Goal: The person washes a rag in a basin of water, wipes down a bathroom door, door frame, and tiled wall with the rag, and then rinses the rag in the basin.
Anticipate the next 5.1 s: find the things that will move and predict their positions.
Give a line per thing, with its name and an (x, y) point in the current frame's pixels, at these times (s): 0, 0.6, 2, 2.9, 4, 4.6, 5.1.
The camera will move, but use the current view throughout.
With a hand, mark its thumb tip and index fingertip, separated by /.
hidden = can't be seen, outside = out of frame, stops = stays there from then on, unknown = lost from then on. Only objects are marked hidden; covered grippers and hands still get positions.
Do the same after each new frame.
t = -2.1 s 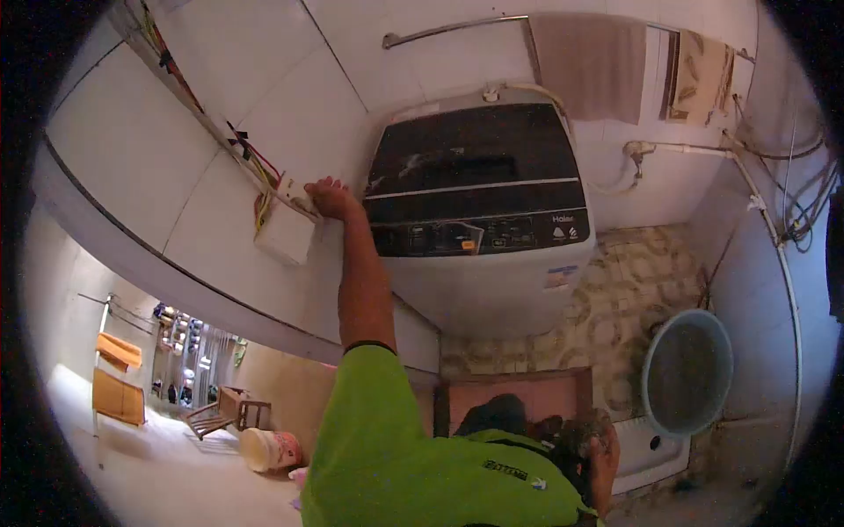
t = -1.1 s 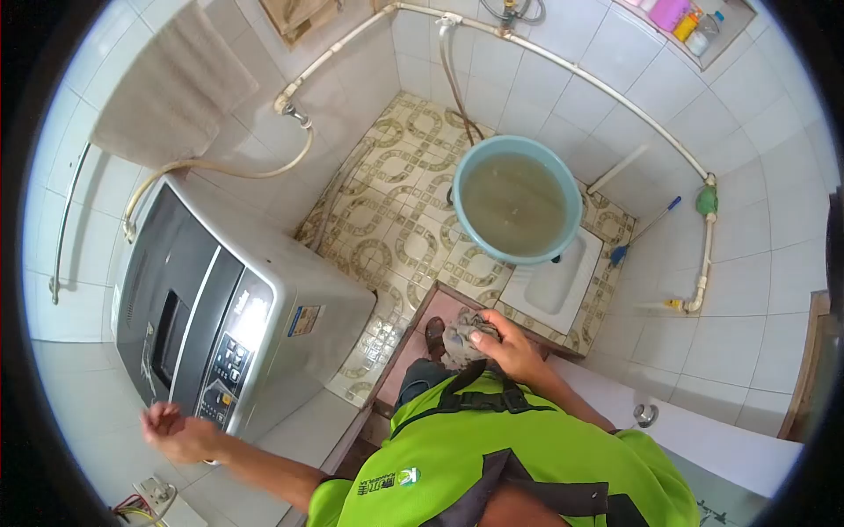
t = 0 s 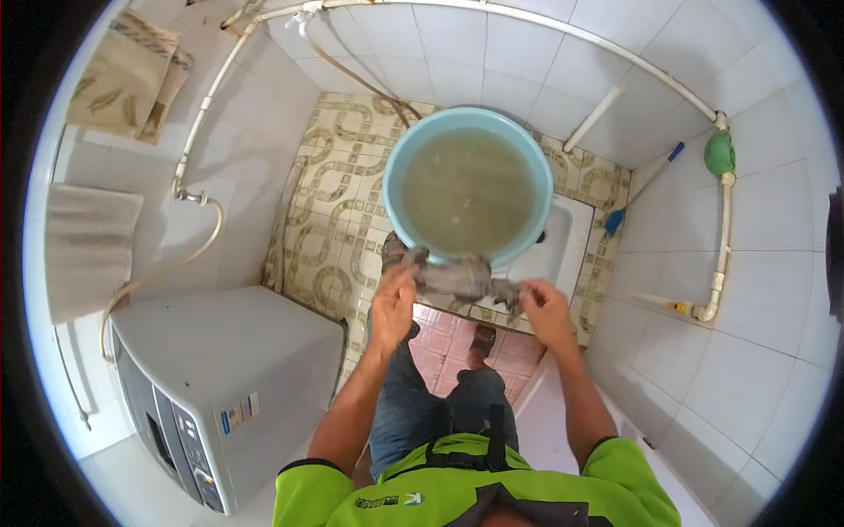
gray rag: (456, 278) (448, 185) (447, 195) (460, 203) (472, 198) (424, 190) (469, 205)
left hand: (409, 285)/(417, 273) (419, 237)/(410, 229) (433, 184)/(449, 195) (440, 182)/(434, 199) (438, 182)/(434, 194) (431, 173)/(441, 187) (439, 182)/(438, 192)
right hand: (524, 298)/(525, 287) (509, 245)/(514, 236) (448, 203)/(449, 203) (492, 216)/(500, 219) (508, 205)/(523, 209) (409, 199)/(418, 206) (499, 217)/(504, 218)

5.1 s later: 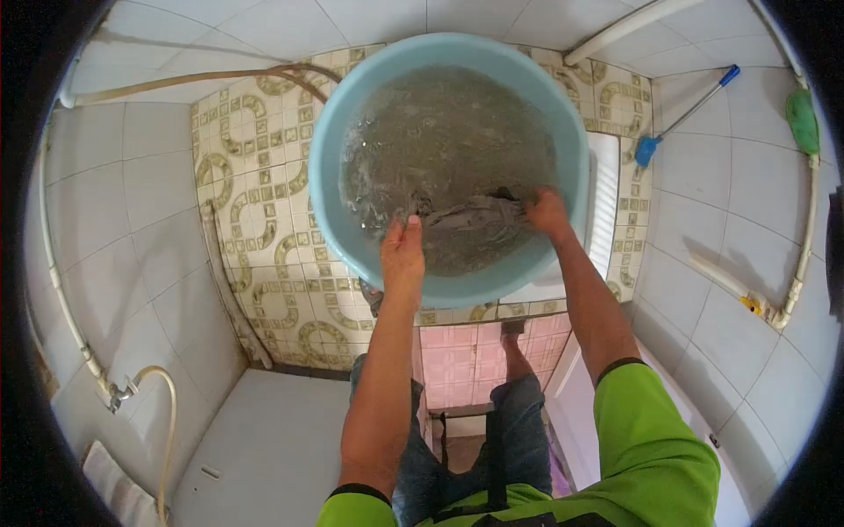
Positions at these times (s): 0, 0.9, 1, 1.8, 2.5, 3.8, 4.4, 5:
gray rag: (475, 219) (454, 210) (455, 204) (463, 245) (420, 258) (472, 197) (413, 259) (473, 202)
left hand: (416, 216)/(416, 222) (363, 215)/(360, 217) (378, 210)/(373, 214) (427, 211)/(446, 213) (385, 205)/(418, 217) (383, 204)/(382, 208) (401, 206)/(423, 219) (412, 205)/(407, 212)
right hand: (514, 204)/(520, 200) (512, 202)/(526, 193) (483, 206)/(494, 204) (460, 186)/(475, 192) (418, 305)/(429, 293) (509, 205)/(511, 200) (383, 305)/(405, 301) (494, 198)/(502, 200)

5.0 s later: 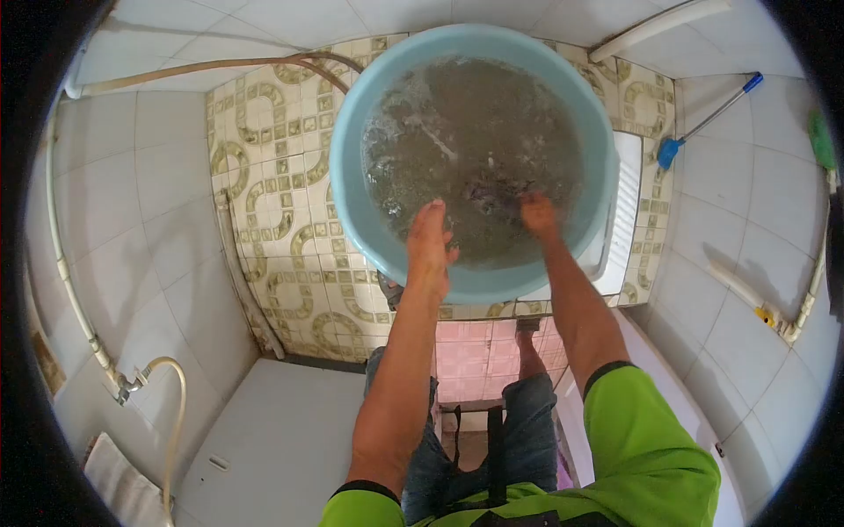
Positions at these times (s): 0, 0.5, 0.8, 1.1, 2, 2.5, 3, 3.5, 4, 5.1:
gray rag: (496, 198) (459, 235) (492, 206) (494, 205) (430, 292) (484, 202) (432, 242) (459, 244) (488, 206) (468, 248)
left hand: (439, 201)/(431, 207) (436, 201)/(454, 209) (428, 203)/(436, 202) (445, 197)/(442, 187) (414, 188)/(441, 194) (439, 200)/(424, 206) (403, 194)/(435, 205) (431, 207)/(448, 206) (430, 202)/(431, 203) (443, 207)/(461, 203)
right hand: (518, 195)/(525, 196) (467, 242)/(478, 244) (546, 200)/(542, 202) (540, 202)/(537, 196) (416, 360)/(418, 339) (516, 180)/(526, 178) (438, 286)/(439, 268) (446, 177)/(464, 191) (497, 205)/(502, 192) (447, 184)/(462, 174)

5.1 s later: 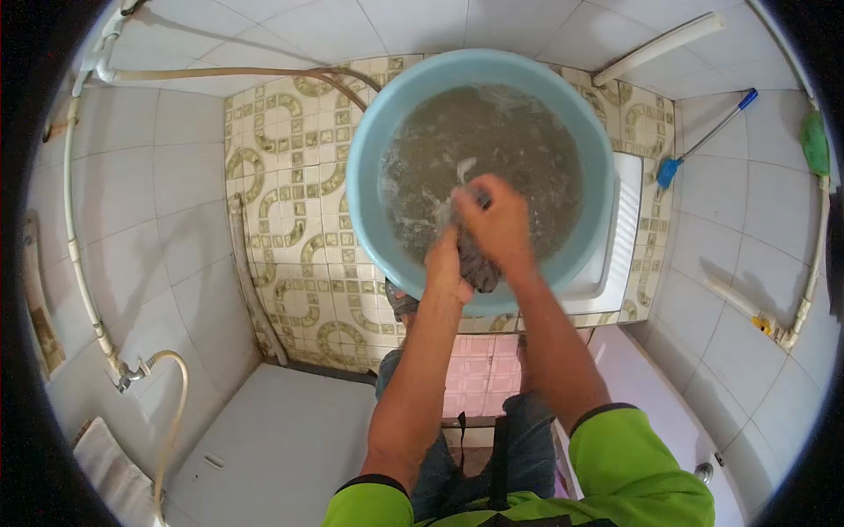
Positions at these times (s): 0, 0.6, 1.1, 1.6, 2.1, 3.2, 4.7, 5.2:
gray rag: (476, 257) (481, 240) (469, 302) (508, 249) (469, 267) (590, 441) (620, 458) (624, 421)
left hand: (454, 218)/(471, 216) (454, 221)/(455, 231) (433, 226)/(470, 233) (483, 240)/(482, 238) (443, 233)/(473, 240) (547, 415)/(607, 399) (627, 460)/(626, 408) (641, 412)/(629, 405)
right hand: (460, 196)/(473, 188) (488, 224)/(485, 216) (448, 349)/(463, 335) (523, 225)/(527, 214) (477, 282)/(469, 264) (595, 425)/(591, 413) (659, 448)/(635, 450) (615, 425)/(606, 427)

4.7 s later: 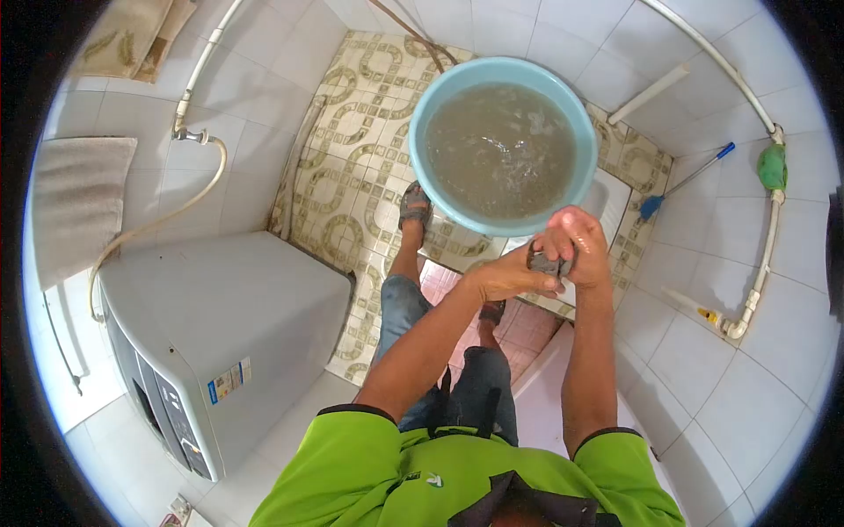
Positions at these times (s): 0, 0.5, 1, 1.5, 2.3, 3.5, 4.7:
gray rag: (549, 260) (554, 236) (537, 246) (551, 217) (544, 315) (478, 448) outside
left hand: (556, 277)/(558, 240) (571, 257)/(562, 252) (560, 255)/(547, 243) (553, 236)/(531, 222) (526, 313)/(534, 302) (476, 451)/(485, 436) outside
right hand: (574, 211)/(557, 220) (541, 191)/(537, 208) (539, 196)/(538, 210) (552, 220)/(562, 205) (573, 308)/(560, 294) (482, 463)/(489, 448) outside

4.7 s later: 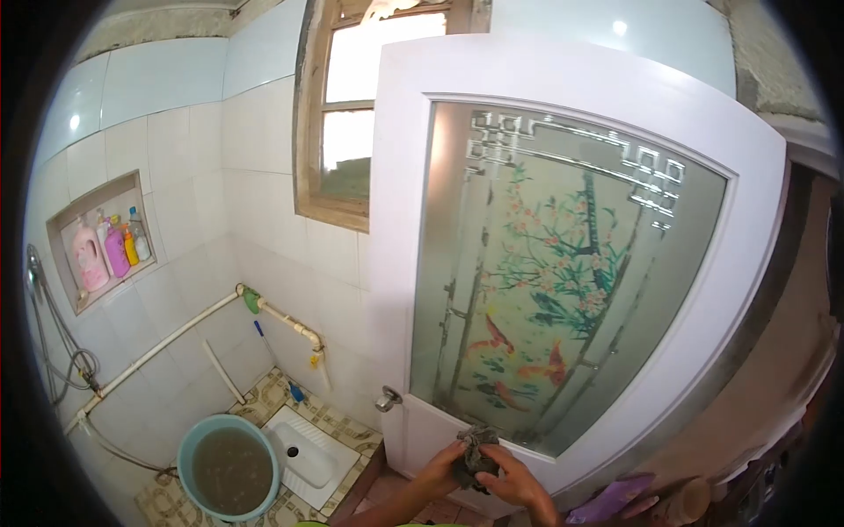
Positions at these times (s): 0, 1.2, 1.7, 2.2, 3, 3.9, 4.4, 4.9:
gray rag: (477, 455) hidden hidden hidden (567, 412) (390, 240) (399, 379) (450, 431)

